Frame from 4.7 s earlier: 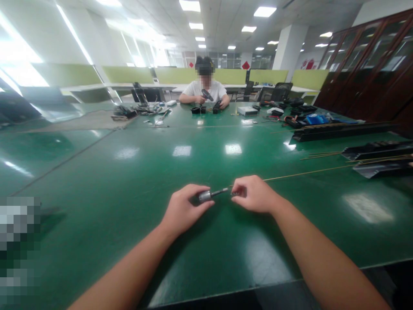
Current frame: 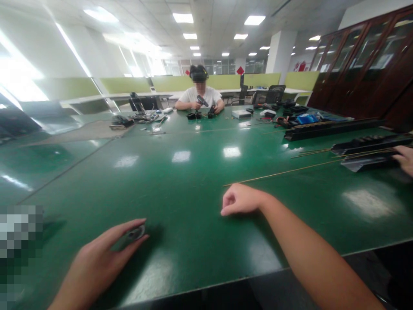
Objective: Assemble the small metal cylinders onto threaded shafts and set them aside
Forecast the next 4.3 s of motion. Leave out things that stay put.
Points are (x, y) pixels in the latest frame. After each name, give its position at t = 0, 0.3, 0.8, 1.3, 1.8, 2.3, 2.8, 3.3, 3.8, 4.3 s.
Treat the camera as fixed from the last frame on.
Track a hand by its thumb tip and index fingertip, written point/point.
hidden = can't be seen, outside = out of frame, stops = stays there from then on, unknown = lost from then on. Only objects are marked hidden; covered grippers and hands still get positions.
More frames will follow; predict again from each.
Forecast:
metal cylinder with threaded shaft: (135, 232) (208, 208) (209, 206) (205, 201) (206, 204) (204, 201) (206, 204) stops
left hand: (145, 236)/(142, 222) (206, 209)/(213, 203) (220, 219)/(220, 205) (217, 212)/(219, 200) (213, 211)/(217, 201) (211, 209)/(211, 199) (213, 211)/(213, 203) stops
right hand: (222, 218)/(225, 214) (225, 216)/(225, 212) (225, 215)/(224, 211) (224, 217)/(225, 213) (221, 188)/(220, 198) (218, 210)/(215, 200) (218, 212)/(216, 207) (219, 213)/(217, 209) stops

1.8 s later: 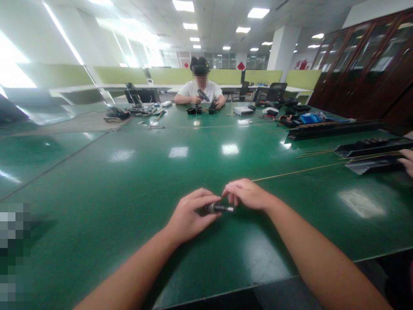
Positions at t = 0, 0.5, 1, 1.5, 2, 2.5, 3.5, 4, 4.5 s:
metal cylinder with threaded shaft: (216, 208) (213, 203) (215, 207) (214, 207) (214, 208) (214, 207) (211, 204) (209, 203) (208, 201)
left hand: (218, 213)/(222, 202) (216, 210)/(216, 200) (218, 212)/(218, 203) (218, 213)/(219, 203) (218, 214)/(218, 204) (218, 214)/(218, 204) (214, 210)/(215, 200) (213, 208)/(213, 199) (211, 207)/(212, 197)
right hand: (226, 188)/(224, 199) (224, 212)/(220, 200) (223, 214)/(221, 208) (224, 215)/(222, 210) (225, 214)/(223, 212) (226, 214)/(224, 211) (227, 209)/(227, 208) (229, 206)/(229, 205) (230, 205)/(230, 204)

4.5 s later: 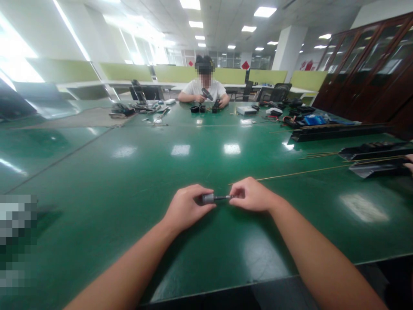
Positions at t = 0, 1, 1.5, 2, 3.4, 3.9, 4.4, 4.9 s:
metal cylinder with threaded shaft: (210, 198) (132, 197) (100, 219) (35, 266) (35, 266) (128, 227) (178, 206) (210, 192)
left hand: (213, 204)/(214, 195) (144, 200)/(132, 197) unknown
right hand: (231, 203)/(231, 202) (236, 212)/(235, 209) (235, 214)/(234, 211) (226, 214)/(225, 211) (226, 218)/(223, 214) (226, 219)/(223, 214) (212, 214)/(223, 213) (216, 204)/(229, 203)

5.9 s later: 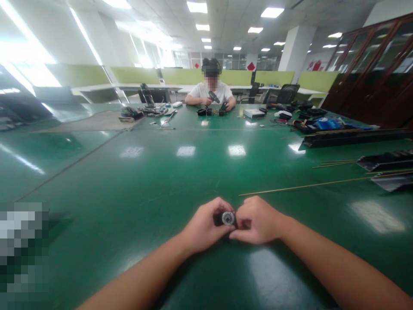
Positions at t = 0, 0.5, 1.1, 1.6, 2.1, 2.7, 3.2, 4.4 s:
metal cylinder with threaded shaft: (228, 219) (226, 219) (228, 216) (226, 215) (228, 217) (227, 217) (226, 215) (223, 211)
left hand: (233, 228)/(231, 215) (233, 223)/(232, 213) (237, 226)/(226, 215) (230, 219)/(228, 213) (231, 220)/(231, 214) (231, 220)/(231, 215) (230, 218)/(229, 213) (224, 215)/(224, 208)
right hand: (232, 239)/(244, 231) (233, 239)/(243, 230) (235, 242)/(245, 229) (235, 233)/(234, 214) (237, 227)/(236, 219) (235, 223)/(237, 222) (237, 221)/(240, 221) (237, 215)/(240, 214)

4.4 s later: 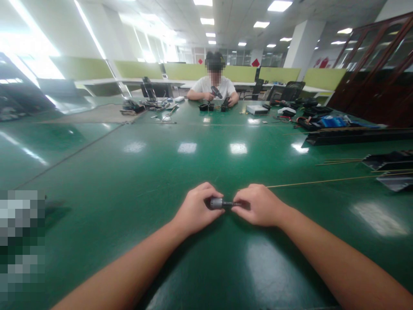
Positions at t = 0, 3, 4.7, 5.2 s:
metal cylinder with threaded shaft: (219, 203) (19, 273) (19, 273) (100, 225)
left hand: (222, 209)/(222, 201) (196, 228)/(203, 215) unknown
right hand: (235, 209)/(238, 208) (233, 224)/(234, 222) (232, 240)/(230, 232) (231, 240)/(230, 231)

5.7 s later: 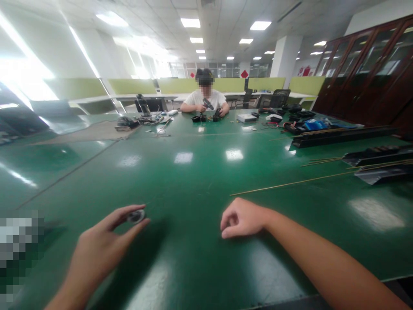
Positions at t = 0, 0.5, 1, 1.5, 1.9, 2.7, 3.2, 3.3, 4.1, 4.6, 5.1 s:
metal cylinder with threaded shaft: (136, 215) (209, 216) (205, 205) (206, 210) (209, 217) (206, 212) stops
left hand: (145, 218)/(138, 208) (213, 221)/(217, 214) (211, 210)/(210, 201) (211, 213)/(212, 206) (213, 223)/(217, 214) (209, 217)/(210, 202) (209, 215)/(207, 210) stops
right hand: (223, 240)/(223, 233) (227, 171)/(226, 192) (216, 204)/(226, 214) (209, 227)/(217, 224) (210, 237)/(224, 230) (211, 216)/(216, 211) (215, 220)/(215, 214) stops

